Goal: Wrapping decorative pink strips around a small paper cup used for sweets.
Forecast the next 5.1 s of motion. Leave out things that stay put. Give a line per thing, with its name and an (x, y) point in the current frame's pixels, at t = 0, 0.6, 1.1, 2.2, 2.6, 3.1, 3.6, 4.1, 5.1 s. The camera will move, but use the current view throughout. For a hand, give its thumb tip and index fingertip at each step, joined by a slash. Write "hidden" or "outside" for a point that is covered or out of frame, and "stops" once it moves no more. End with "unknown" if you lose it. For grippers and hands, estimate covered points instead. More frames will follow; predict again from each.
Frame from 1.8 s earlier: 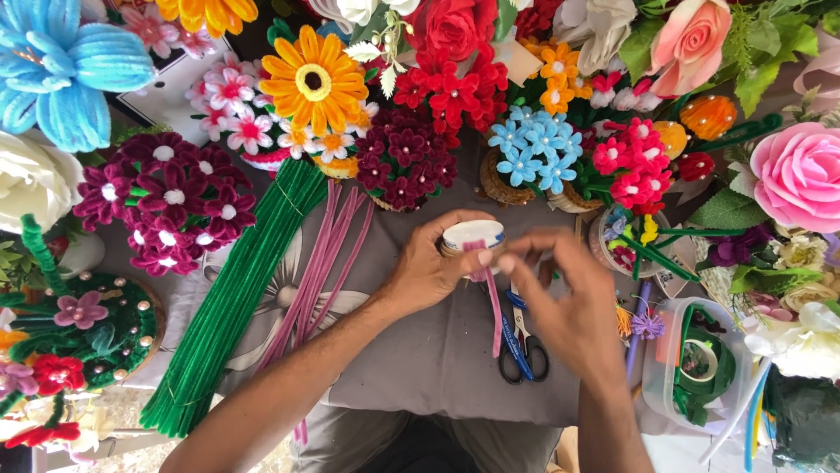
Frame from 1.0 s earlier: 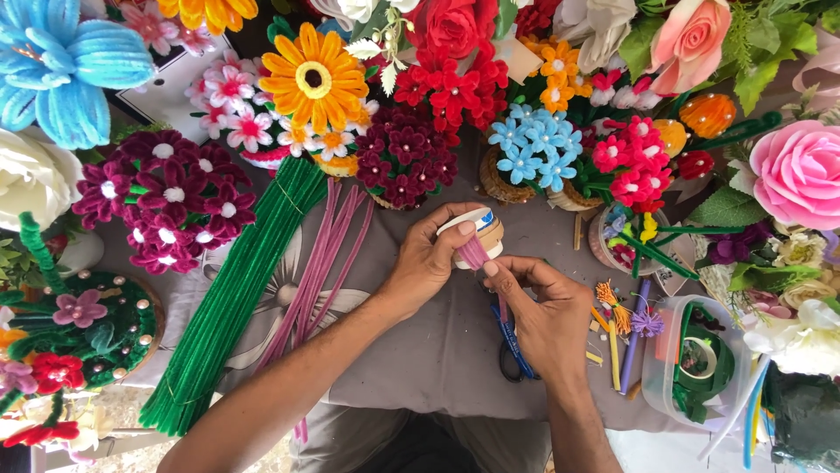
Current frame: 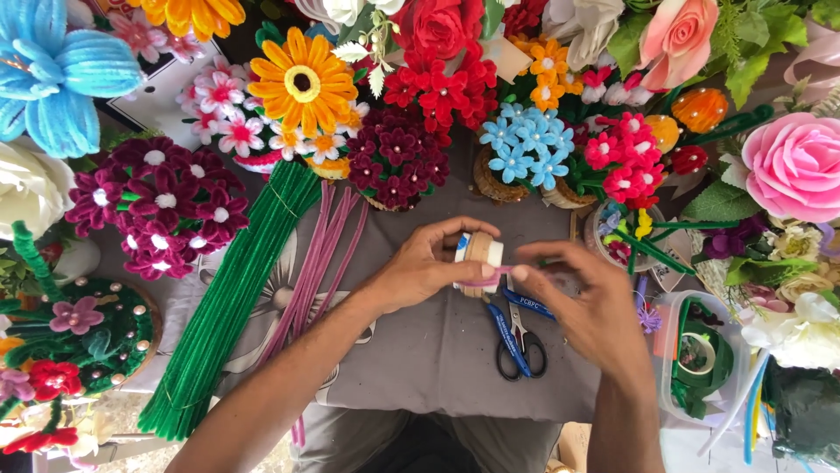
small paper cup: (479, 261) (470, 240) (471, 241) (474, 245) (473, 241) (469, 240) (473, 243) stops
blue-handled wire cutters: (508, 315) (508, 315) (528, 298) (523, 294) (533, 293) (503, 311) stops
pink pipe cleaner: (509, 271) (524, 244) (525, 243) (525, 251) (507, 245) (507, 245) (507, 245) (507, 245) (516, 227)
left hand: (490, 274)/(496, 232) (482, 251)/(484, 218) (485, 254)/(483, 219) (486, 258)/(487, 223) (489, 256)/(486, 219) (486, 253)/(482, 216) (490, 257)/(487, 219) (493, 261)/(484, 210) (487, 246)/(485, 210)
right hand: (515, 276)/(517, 256) (506, 347)/(530, 293) (528, 317)/(510, 297) (529, 308)/(513, 319) (531, 307)/(524, 311) (489, 327)/(524, 281) (507, 273)/(512, 262) (507, 262)/(502, 252) (509, 260)/(510, 253)

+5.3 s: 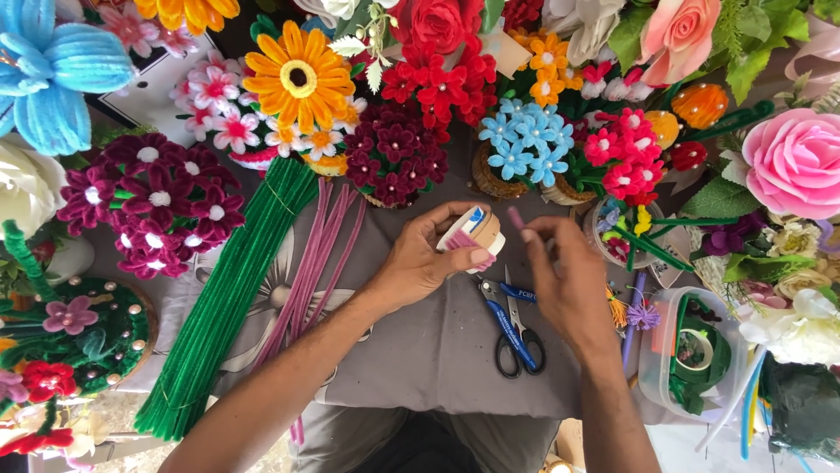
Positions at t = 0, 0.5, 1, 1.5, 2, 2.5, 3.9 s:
small paper cup: (474, 238) (473, 236) (473, 238) (473, 242) (470, 245) (470, 245) (469, 255)
pink pipe cleaner: (517, 221) (489, 246) (489, 249) (487, 251) (485, 254) (488, 281) (490, 292)
left hand: (484, 253)/(484, 208) (491, 257)/(486, 205) (495, 263)/(493, 212) (492, 259)/(492, 212) (494, 263)/(492, 219) (490, 261)/(496, 227) (494, 284)/(499, 243)
right hand: (527, 239)/(526, 232) (502, 259)/(500, 252) (500, 264)/(506, 260) (496, 265)/(505, 261) (496, 269)/(503, 263) (508, 275)/(503, 257) (489, 257)/(486, 258)

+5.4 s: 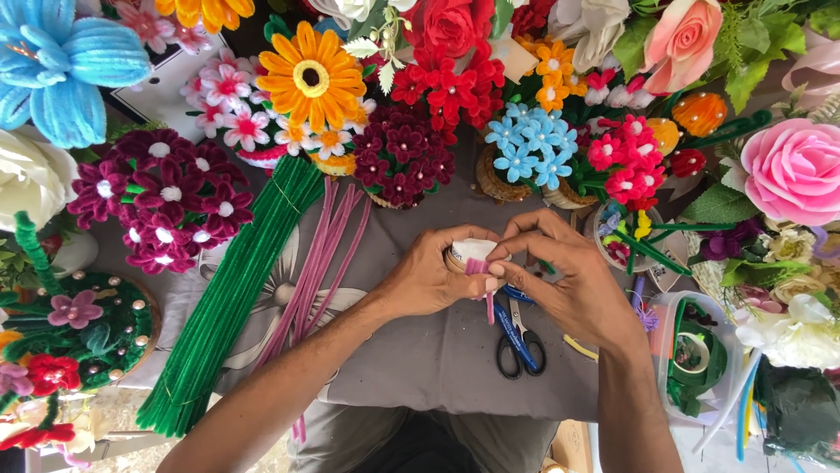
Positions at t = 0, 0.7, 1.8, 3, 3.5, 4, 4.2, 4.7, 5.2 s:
small paper cup: (472, 259) (467, 237) (477, 232) (484, 239) (484, 236) (481, 230) (477, 228) (484, 229) (500, 257)
pink pipe cleaner: (490, 294) (483, 264) (502, 245) (503, 248) (505, 248) (496, 241) (491, 239) (493, 237) (497, 280)
left hand: (490, 286)/(495, 248) (489, 249)/(487, 210) (487, 245)/(482, 206) (497, 259)/(488, 205) (497, 256)/(492, 212) (493, 237)/(491, 213) (484, 230)/(482, 207) (487, 232)/(485, 209) (500, 270)/(503, 218)
right hand: (495, 264)/(490, 257) (478, 278)/(491, 262) (515, 264)/(520, 262) (517, 264)/(518, 268) (520, 264)/(521, 270) (503, 259)/(506, 261) (495, 255)/(500, 259) (501, 255)/(502, 258) (510, 282)/(517, 286)

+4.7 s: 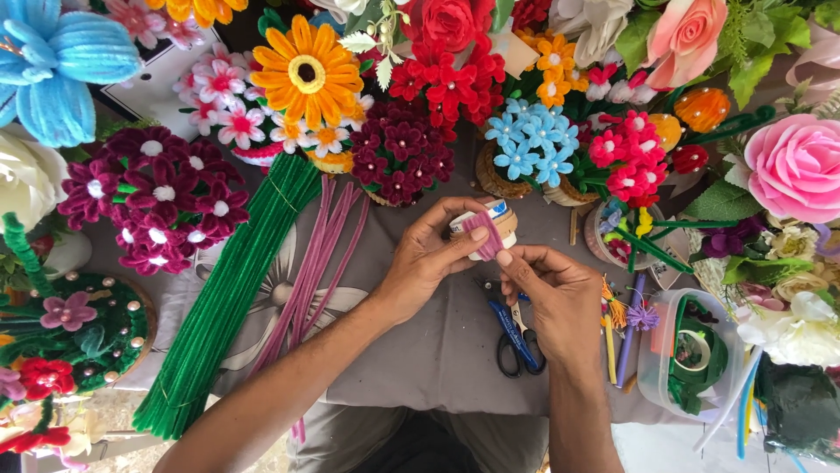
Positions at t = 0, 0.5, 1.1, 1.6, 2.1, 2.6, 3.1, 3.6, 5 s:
small paper cup: (484, 229) (501, 257) (481, 235) stops
blue-handled wire cutters: (504, 311) (504, 311) (504, 311) (547, 294) (532, 284) (529, 280) (531, 286) (540, 292) (527, 298)
pink pipe cleaner: (493, 236) (498, 280) (501, 251) (498, 239) (500, 239) (499, 240) (501, 250) (495, 242) (498, 242)
left hand: (487, 231)/(486, 208) (501, 270)/(504, 217) (488, 251)/(487, 211) (486, 240)/(478, 203) (487, 243)/(479, 206) (488, 245)/(477, 205) (496, 253)/(486, 211) (490, 246)/(480, 201) (495, 246)/(481, 196)
right hand: (502, 255)/(503, 257) (511, 282)/(518, 286) (506, 341)/(537, 268) (536, 315)/(545, 271) (530, 299)/(518, 280) (535, 296)/(518, 296) (528, 288)/(535, 325) (520, 298)/(545, 275) (506, 253)/(512, 243)

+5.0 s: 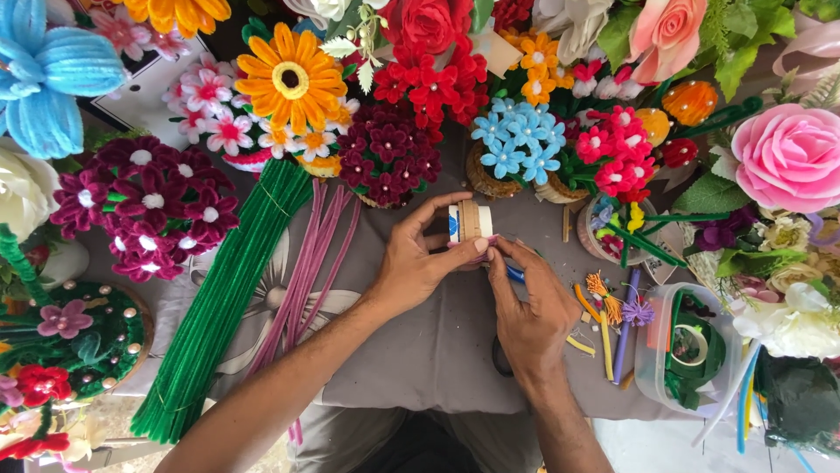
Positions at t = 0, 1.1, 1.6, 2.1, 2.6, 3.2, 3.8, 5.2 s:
small paper cup: (470, 229) (485, 241) (486, 243) (478, 242) (477, 241) (476, 245) (488, 245) (487, 247)
left hand: (483, 244)/(469, 194) (498, 273)/(485, 199) (495, 278)/(487, 203) (491, 277)/(484, 205) (490, 279)/(483, 205) (491, 281)/(484, 209) (490, 251)/(491, 207) (499, 265)/(493, 209)
right hand: (494, 250)/(499, 240) (507, 250)/(501, 261) (509, 249)/(505, 254) (495, 257)/(494, 244) (492, 260)/(495, 244) (492, 263)/(492, 254) (493, 272)/(503, 232) (371, 251)/(382, 260)

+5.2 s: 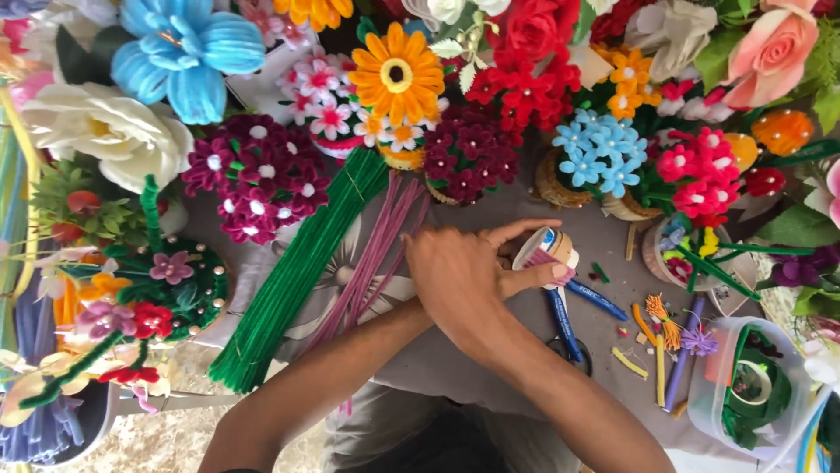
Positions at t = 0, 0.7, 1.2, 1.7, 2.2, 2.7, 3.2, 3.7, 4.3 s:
small paper cup: (547, 256) (537, 262) (540, 253) (543, 245) (536, 216) (534, 227) stops
pink pipe cleaner: (550, 260) (539, 264) (539, 252) (538, 240) (546, 215) (538, 226) stops
pink pipe cleaner: hidden (372, 263) (436, 211) (638, 332) (597, 331) (576, 339) (563, 330) stops
left hand: (558, 274)/(557, 221) (552, 272)/(551, 227) (526, 269)/(540, 244) (551, 254)/(555, 224) (560, 222)/(550, 192) (564, 236)/(558, 200) (561, 238)/(557, 204) stops
right hand: (425, 249)/(433, 258) (396, 245)/(415, 263) (473, 178)/(469, 187) (629, 229)/(625, 235) (573, 242)/(580, 242) (549, 261)/(554, 259) (545, 259)/(548, 264) (546, 262)/(550, 268) (543, 265)/(547, 271)

